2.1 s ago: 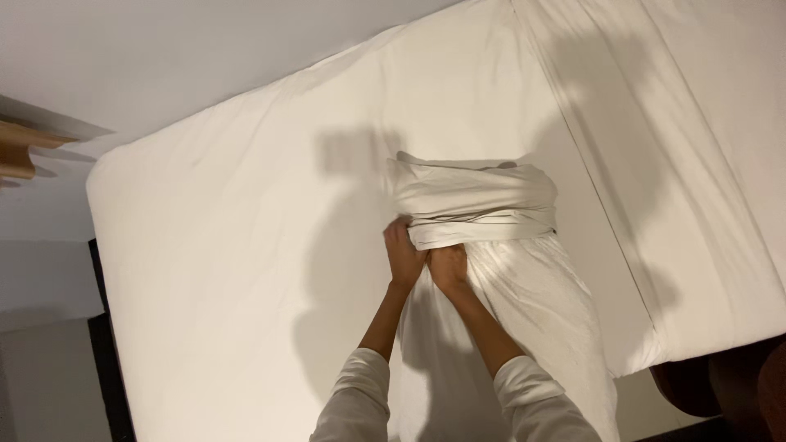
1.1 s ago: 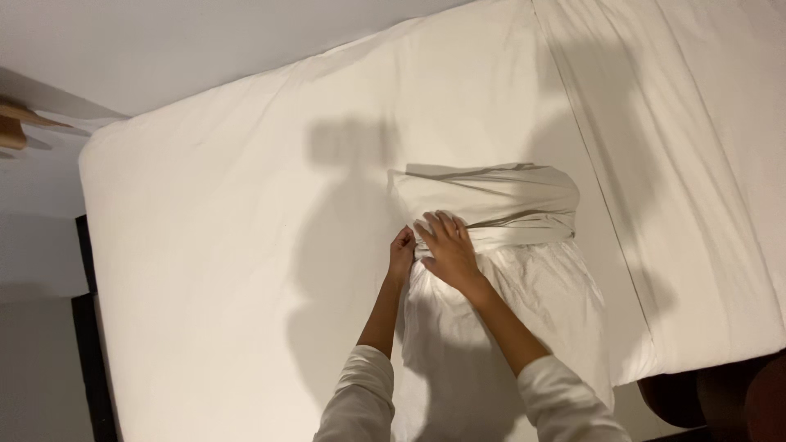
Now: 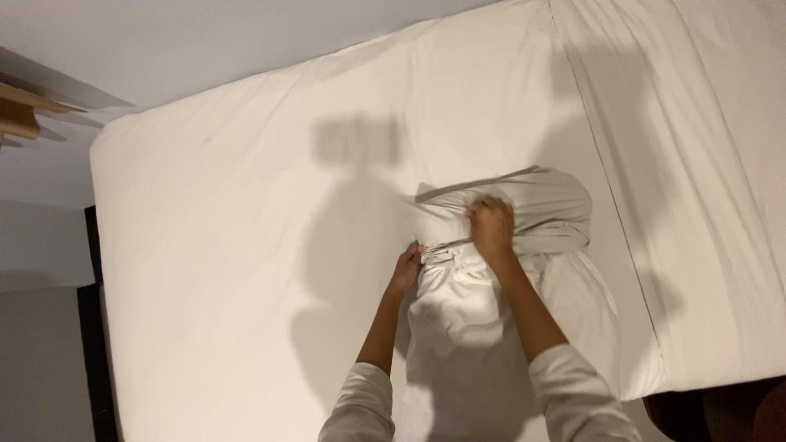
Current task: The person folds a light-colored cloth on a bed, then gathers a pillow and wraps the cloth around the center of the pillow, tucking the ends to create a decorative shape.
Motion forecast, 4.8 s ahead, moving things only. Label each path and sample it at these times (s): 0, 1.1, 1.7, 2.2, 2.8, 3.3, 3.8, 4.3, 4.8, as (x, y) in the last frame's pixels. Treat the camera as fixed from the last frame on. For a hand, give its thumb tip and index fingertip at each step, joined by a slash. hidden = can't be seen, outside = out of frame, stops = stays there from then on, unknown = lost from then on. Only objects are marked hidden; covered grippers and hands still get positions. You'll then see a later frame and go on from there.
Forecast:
white pillowcase: (506, 219) (498, 216) (496, 207) (488, 228) (485, 217) (492, 221) (500, 207) (490, 207) (485, 210)
white pillow: (510, 338) (510, 332) (509, 350) (501, 361) (502, 365) (507, 367) (510, 351) (501, 341) (493, 336)
left hand: (420, 245)/(426, 244) (407, 223)/(408, 219) (515, 225)/(531, 204) (515, 293)/(532, 273) (561, 252)/(562, 227) (548, 275)/(545, 269) (560, 226)/(552, 216) (550, 226)/(543, 221) (547, 225)/(534, 223)
right hand: (467, 215)/(469, 212) (483, 232)/(485, 227) (508, 274)/(531, 247) (478, 277)/(494, 266) (482, 288)/(487, 275) (482, 279)/(496, 269) (538, 270)/(541, 260) (554, 231)/(560, 241) (555, 230)/(554, 230)

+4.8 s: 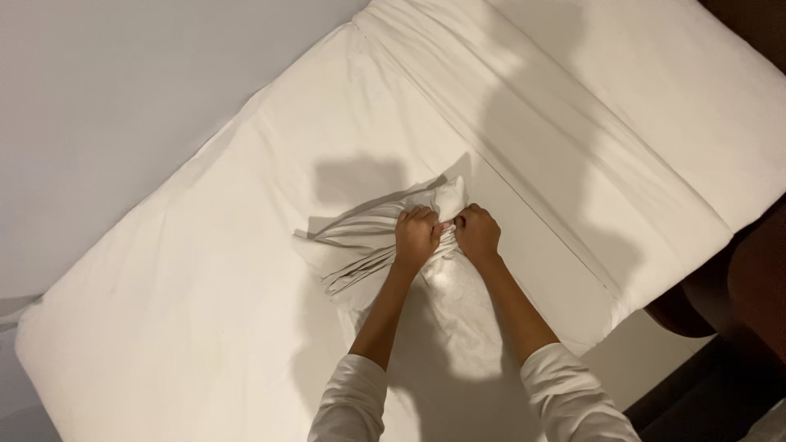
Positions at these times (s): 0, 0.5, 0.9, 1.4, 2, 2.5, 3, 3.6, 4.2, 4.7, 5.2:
white pillowcase: (388, 236) (388, 233) (385, 234) (388, 227) (392, 229) (386, 234) (405, 226) (411, 227) (413, 241) (408, 246) (369, 265)
white pillow: (448, 350) (449, 347) (442, 343) (443, 338) (445, 341) (452, 343) (457, 348) (464, 345) (449, 370) (450, 370) (458, 379)
left hand: (445, 224)/(433, 228) (443, 219)/(433, 221) (443, 227)/(429, 228) (453, 200)/(445, 192) (455, 212)/(449, 214) (446, 221)/(441, 223) (414, 225)/(410, 220) (337, 256)/(334, 257) (330, 291)/(331, 295) (330, 262)/(335, 251) (329, 307)/(338, 292)
right hand: (459, 222)/(459, 222) (456, 226)/(454, 229) (454, 200)/(456, 195) (467, 203)/(465, 209) (470, 205)/(469, 210) (461, 219)/(460, 220) (454, 243)/(457, 221) (347, 259)/(336, 249) (339, 233)/(337, 225) (332, 342)/(325, 297) (324, 335)/(314, 321)

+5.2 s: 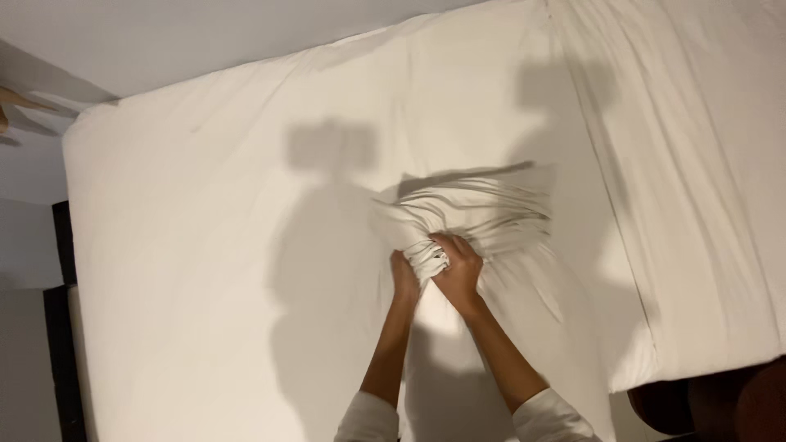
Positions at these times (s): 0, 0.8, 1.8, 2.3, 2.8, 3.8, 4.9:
white pillowcase: (469, 221) (446, 274) (451, 237) (457, 247) stops
white pillow: (504, 338) (549, 369) (549, 304) (560, 308) (558, 308) (561, 318) (557, 324)
left hand: (404, 245)/(412, 239) (509, 258)/(507, 265) (464, 208)/(461, 208) (476, 220)/(476, 210) (476, 215)/(471, 216) (477, 192)/(469, 195) (463, 211)/(460, 212)
right hand: (427, 250)/(429, 234) (501, 255)/(503, 239) (490, 199)/(491, 181) (492, 223)/(486, 218) (489, 199)/(494, 187) (484, 204)/(485, 204) (486, 210)/(481, 202)

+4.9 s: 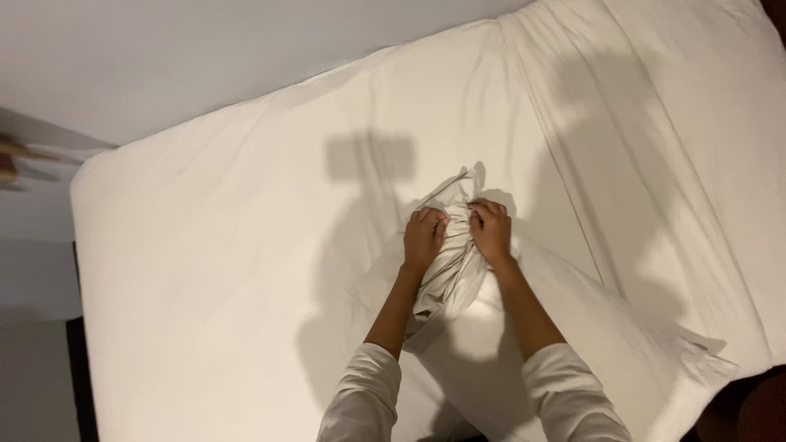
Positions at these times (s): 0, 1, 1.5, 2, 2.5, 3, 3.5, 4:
white pillowcase: (436, 258) (427, 248) (427, 255) (423, 265) (424, 271) (428, 264) (430, 265) (441, 270)
left hand: (444, 220)/(441, 220) (421, 314)/(405, 303) (414, 328)/(396, 294) (432, 347)/(424, 334) (394, 312)/(388, 312) (374, 304)/(366, 302) (368, 302)/(364, 307) (441, 350)/(413, 328)
right hand: (472, 215)/(466, 206) (434, 288)/(426, 280) (432, 337)/(420, 295) (428, 308)/(420, 303) (420, 324)/(418, 316) (423, 318)/(418, 311) (423, 334)/(425, 323) (443, 329)/(437, 313)

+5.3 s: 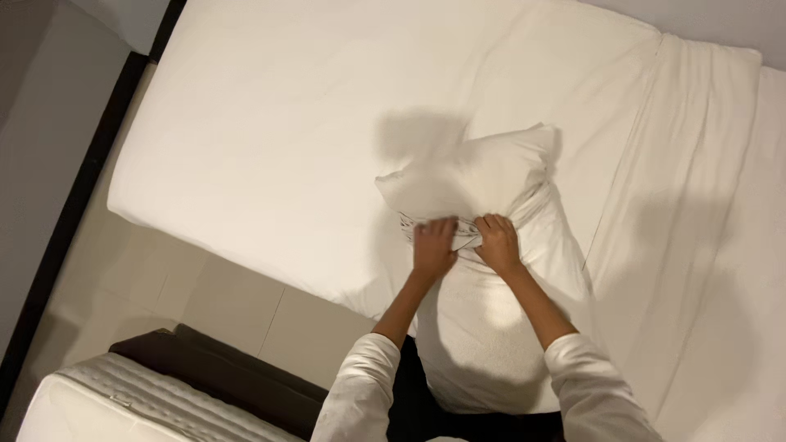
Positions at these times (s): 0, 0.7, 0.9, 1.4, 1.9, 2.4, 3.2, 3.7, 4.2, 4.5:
white pillowcase: (473, 190) (469, 193) (469, 195) (466, 191) (407, 163) (405, 176) (400, 184) (485, 151) (465, 149) (460, 152)
white pillow: (494, 289) (492, 289) (494, 291) (488, 293) (451, 296) (443, 317) (439, 324) (433, 288) (421, 276) (417, 275)
left hand: (452, 254)/(450, 226) (449, 252)/(453, 238) (447, 248)/(452, 236) (435, 246)/(435, 226) (401, 207)/(407, 182) (410, 222)/(412, 210) (413, 239)/(409, 223) (441, 184)/(439, 174) (421, 186)/(440, 166) (410, 214)/(425, 196)
right hand: (479, 243)/(477, 225) (510, 225)/(512, 214) (514, 228)/(522, 214) (503, 217)/(521, 207) (421, 211)/(455, 180) (423, 222)/(431, 210) (427, 225)/(433, 218) (461, 213)/(465, 184) (449, 206)/(458, 200) (444, 191)/(454, 190)

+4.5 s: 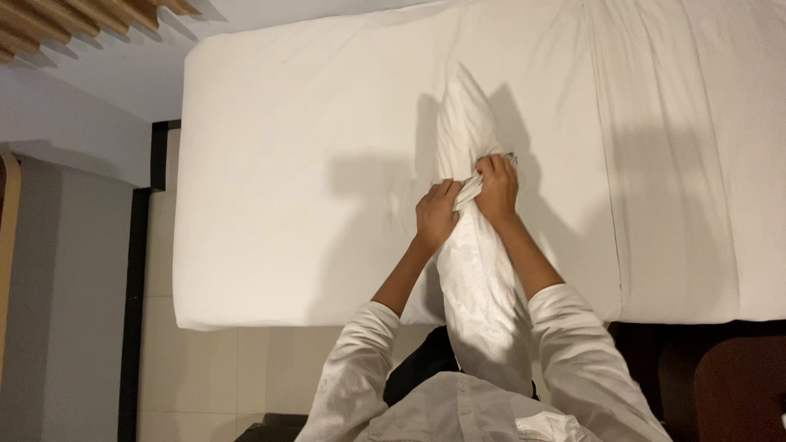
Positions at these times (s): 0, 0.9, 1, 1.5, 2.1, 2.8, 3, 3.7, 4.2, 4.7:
white pillowcase: (470, 141) (466, 147) (463, 146) (426, 155) (419, 168) (414, 175) (413, 175) (412, 175) (415, 177) (443, 127)
white pillow: (479, 255) (470, 257) (468, 255) (431, 255) (423, 252) (420, 258) (417, 257) (421, 255) (420, 253) (452, 223)
left hand: (451, 208)/(458, 187) (449, 203)/(460, 190) (449, 208)/(457, 192) (384, 198)/(381, 188) (394, 223)/(394, 203) (419, 227)/(427, 203) (415, 226)/(418, 209) (420, 231)/(425, 210) (421, 229)/(423, 212) (428, 187)/(425, 180)
right hand: (470, 178)/(479, 173) (474, 183)/(481, 179) (473, 189)/(480, 187) (412, 199)/(416, 185) (414, 220)/(417, 201) (436, 217)/(439, 201) (435, 227)/(440, 212) (442, 222)/(440, 209) (462, 220)/(470, 205) (470, 175)/(478, 156)

